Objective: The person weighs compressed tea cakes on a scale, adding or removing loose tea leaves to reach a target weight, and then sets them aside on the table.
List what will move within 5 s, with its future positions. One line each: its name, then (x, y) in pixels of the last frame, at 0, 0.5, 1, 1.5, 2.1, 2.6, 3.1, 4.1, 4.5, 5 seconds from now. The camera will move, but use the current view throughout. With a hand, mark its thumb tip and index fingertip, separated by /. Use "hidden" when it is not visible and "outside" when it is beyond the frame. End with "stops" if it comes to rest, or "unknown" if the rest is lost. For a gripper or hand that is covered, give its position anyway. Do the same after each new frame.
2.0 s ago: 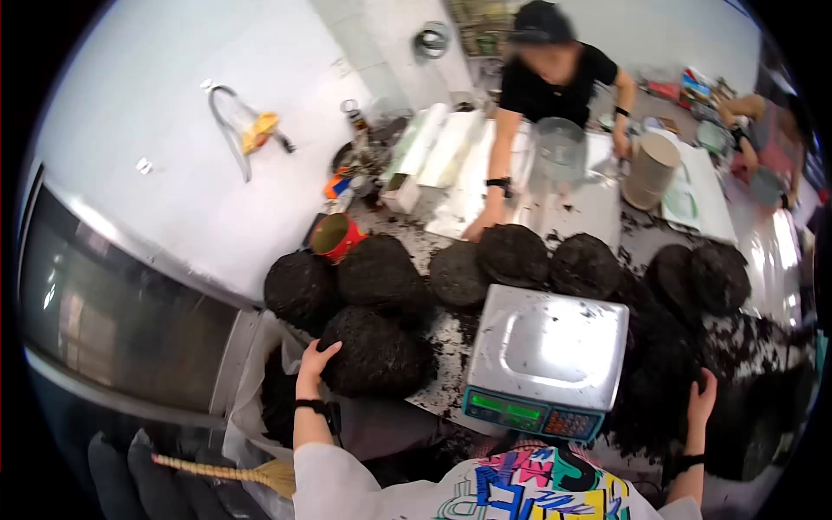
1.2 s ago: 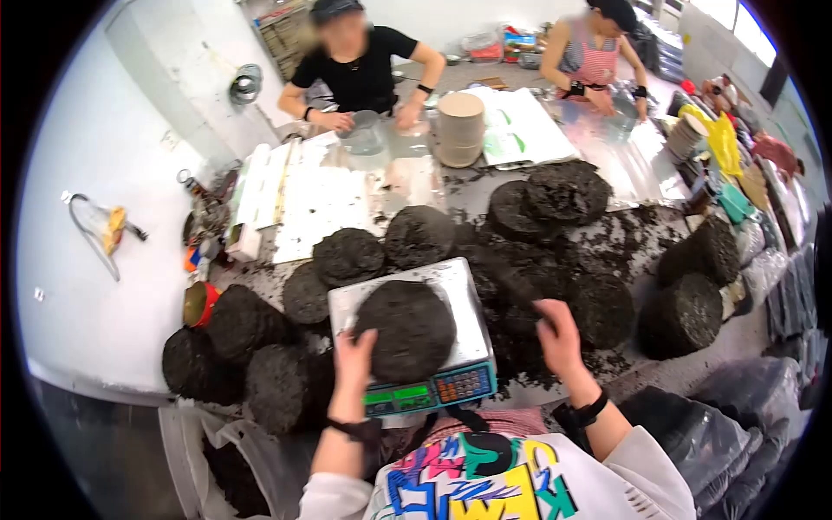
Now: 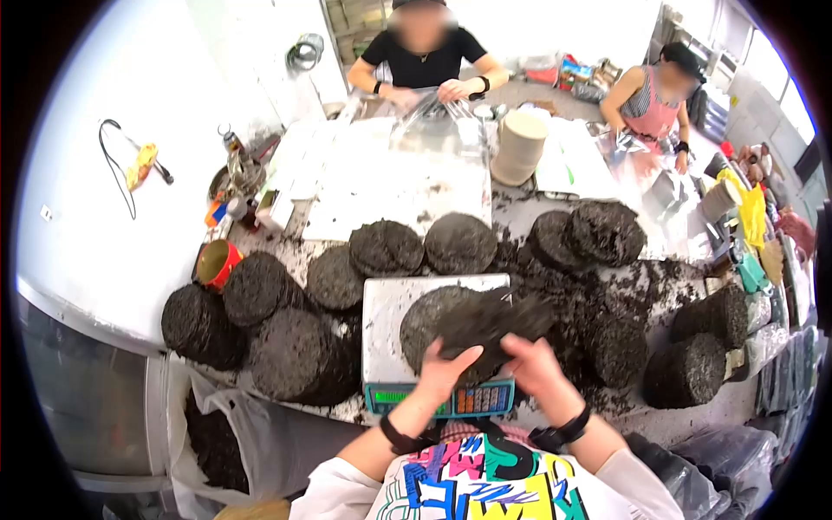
dark round tea cake: (491, 322) (456, 337) (633, 290) (606, 233) (606, 233) (606, 233) (606, 233) hidden hidden hidden
dark round tea cake: (291, 354) (291, 354) (291, 354) (291, 354) (278, 343) (466, 328) (466, 328) (466, 328) (498, 312) (613, 222)
small chunk of compressed tea: hidden hidden hidden hidden hidden hidden (553, 365) (541, 318) (535, 309) hidden
left hand: (473, 344)/(466, 326) (448, 348)/(419, 308) (493, 300)/(479, 263) unknown
right hand: (506, 340)/(505, 321) (560, 354)/(587, 329) (649, 309)/(643, 305) unknown

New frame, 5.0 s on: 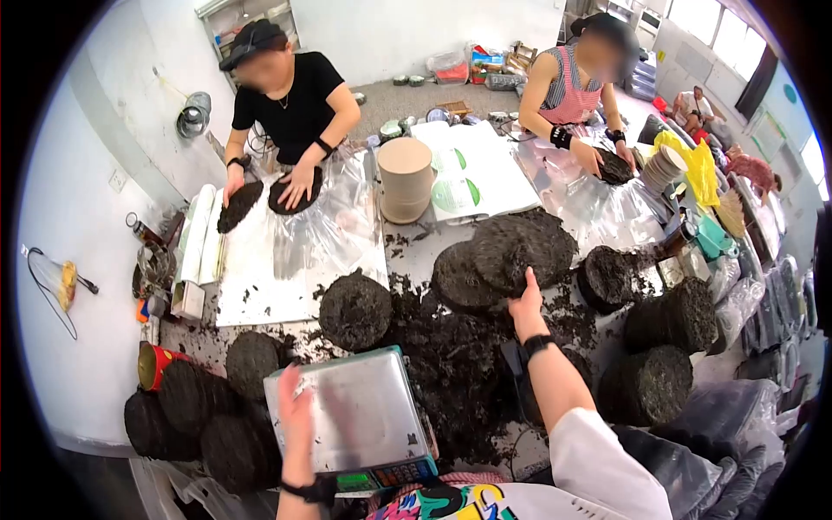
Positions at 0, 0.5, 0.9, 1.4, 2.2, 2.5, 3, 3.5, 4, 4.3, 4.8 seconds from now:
dark round tea cake: (523, 251) (527, 258) (527, 258) (532, 253) (433, 370) (407, 373) (405, 387) (415, 375) (413, 372) (421, 371) (444, 354)
left hand: (308, 394)/(291, 371) (219, 461)/(218, 462) (217, 460)/(200, 463) (271, 441)/(251, 417) (394, 375)/(388, 369) (334, 405)/(335, 398) (359, 408)/(355, 404) (371, 395)/(368, 390) (303, 397)/(302, 396) (326, 402)/(324, 404) (386, 378)/(386, 378)
right hand: (529, 271)/(525, 276) (534, 333)/(527, 327) (554, 385)/(559, 373) (518, 270)/(520, 293) (459, 404)/(471, 365) (440, 404)/(446, 373) (441, 412)/(446, 382) (448, 400)/(450, 373) (446, 394)/(447, 374) (454, 394)/(458, 372) (471, 383)/(480, 358)

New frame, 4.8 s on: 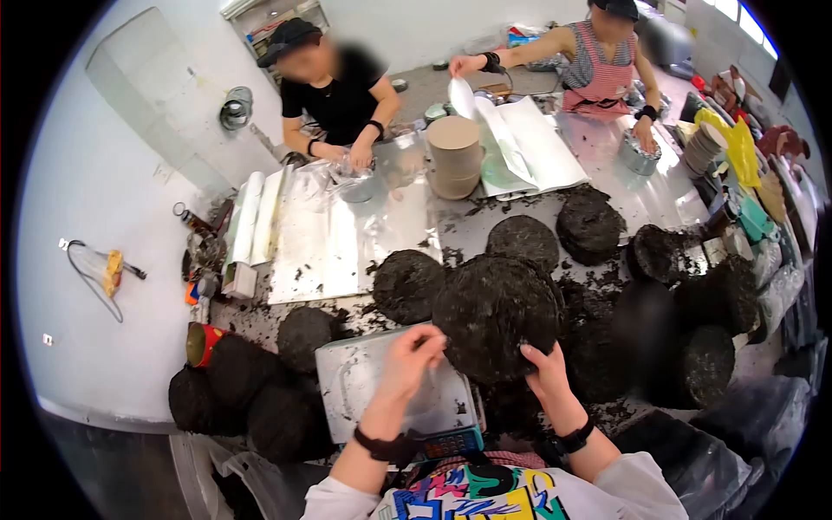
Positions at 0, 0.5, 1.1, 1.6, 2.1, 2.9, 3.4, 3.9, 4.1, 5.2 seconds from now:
red tin can: (203, 344) (203, 344) (207, 343) (237, 312) (241, 322) (249, 318) stops
dark round tea cake: (497, 318) (581, 217) (584, 226) stops
dark round tea cake: (283, 422) (283, 422) (283, 422) (283, 422) (283, 422) (283, 427) (351, 408) hidden hidden hidden
dark round tea cake: hidden hidden hidden hidden hidden (599, 358) (599, 370) (403, 394) (403, 394) (417, 391)
left hand: (440, 339)/(440, 340) (277, 416)/(280, 417) (195, 348)/(198, 348) (221, 330)/(220, 327) (215, 354)/(218, 344) (268, 436)/(247, 430) (315, 421)/(319, 407) (298, 435)/(303, 420) (306, 467)/(306, 455) (392, 402)/(370, 382)
right hand: (523, 348)/(532, 324) (579, 246)/(584, 233) (550, 352)/(551, 341) (483, 391)/(488, 380) (449, 423)/(450, 413) (623, 366)/(643, 361) (628, 382)/(632, 369) (478, 397)/(478, 368) (520, 350)/(513, 305) (466, 391)/(482, 354)

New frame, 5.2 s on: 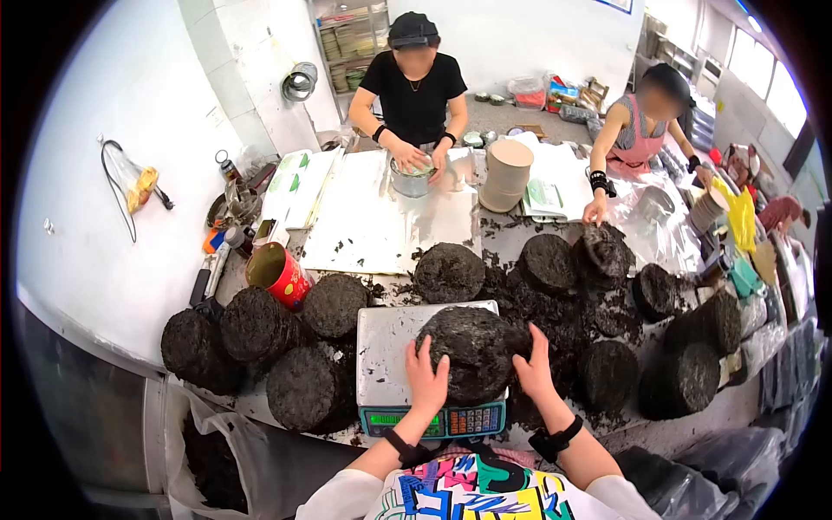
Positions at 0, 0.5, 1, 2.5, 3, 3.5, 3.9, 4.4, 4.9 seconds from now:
dark round tea cake: (465, 354) (406, 264) (391, 274) stops
dark round tea cake: (304, 386) (304, 386) (311, 390) hidden hidden hidden hidden hidden (426, 375)
dark round tea cake: hidden hidden hidden (452, 365) (452, 365) (452, 365) (449, 367) (437, 364) (495, 340)
left hand: (446, 358)/(426, 337) (312, 351)/(292, 337) (292, 398)/(276, 402) (352, 402)/(331, 380) (338, 398)/(337, 386) (351, 377)/(372, 380) (421, 368)/(399, 347) (392, 361)/(386, 351) (384, 375)/(363, 358)
right hand: (514, 355)/(530, 325) (435, 265)/(434, 261) (411, 284)/(422, 274) (491, 425)/(485, 412) (537, 399)/(534, 398) (515, 391)/(504, 399) (499, 367)/(497, 354) (493, 361)/(487, 346) (533, 339)/(528, 335)

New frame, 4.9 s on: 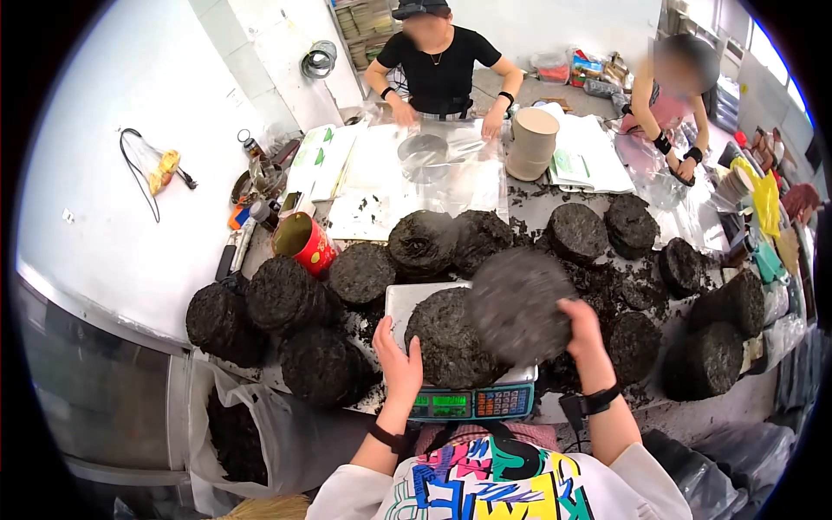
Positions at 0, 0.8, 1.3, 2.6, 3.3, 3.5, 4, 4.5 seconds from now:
dark round tea cake: (523, 305) (452, 337) (620, 222) stops
dark round tea cake: (320, 365) (320, 365) (320, 365) (321, 363) (456, 337) hidden hidden hidden
dark round tea cake: (632, 347) (632, 347) (632, 347) (631, 347) (566, 309) (467, 335) (467, 335) (479, 333)
left hand: (410, 337)/(389, 319) (425, 339)/(426, 319) (398, 336)/(383, 319) (316, 375)/(288, 379) (428, 339)/(404, 327) (400, 339)/(408, 330) (348, 360)/(345, 350) (452, 323)/(433, 303)
right hand: (561, 303)/(556, 299) (575, 428)/(573, 418) (561, 340)/(571, 312) (636, 362)/(649, 365) (584, 353)/(580, 339) (501, 396)/(495, 374) (567, 358)/(574, 357) (495, 354)/(500, 344)

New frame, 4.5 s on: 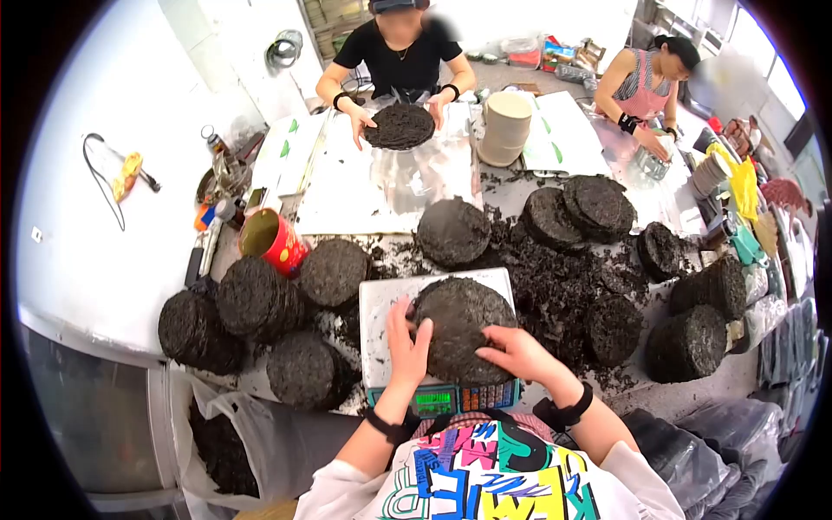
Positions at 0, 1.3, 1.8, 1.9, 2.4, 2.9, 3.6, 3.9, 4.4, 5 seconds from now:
dark round tea cake: (462, 330) (381, 242) (381, 243) (381, 243) (381, 243) (381, 243) (381, 243) (381, 243) (381, 243) hidden
dark round tea cake: (304, 369) hidden (308, 367) (308, 369) (317, 360) (451, 327) (450, 326) (473, 314) (468, 285) (398, 229)
dark round tea cake: (612, 328) (612, 328) (615, 330) (621, 323) (473, 343) hidden hidden hidden hidden hidden
small chunk of compressed tea: hidden hidden hidden hidden hidden (542, 346) (564, 302) (513, 293) hidden hidden
left hand: (432, 321)/(411, 301) (351, 253)/(335, 241) (304, 384)/(287, 383) (304, 385)/(284, 388) (290, 371)/(291, 366) (344, 341)/(346, 331) (422, 352)/(388, 325) (451, 340)/(419, 309) (434, 298)/(417, 269) (367, 241)/(357, 231)
right hand: (481, 352)/(485, 341) (604, 360)/(615, 359) (618, 347)/(636, 351) (627, 341)/(638, 340) (501, 349)/(501, 337) (536, 354)/(546, 328) (558, 317)/(570, 284) (517, 296)/(530, 270) (504, 300)/(521, 281) (613, 347)/(627, 350)

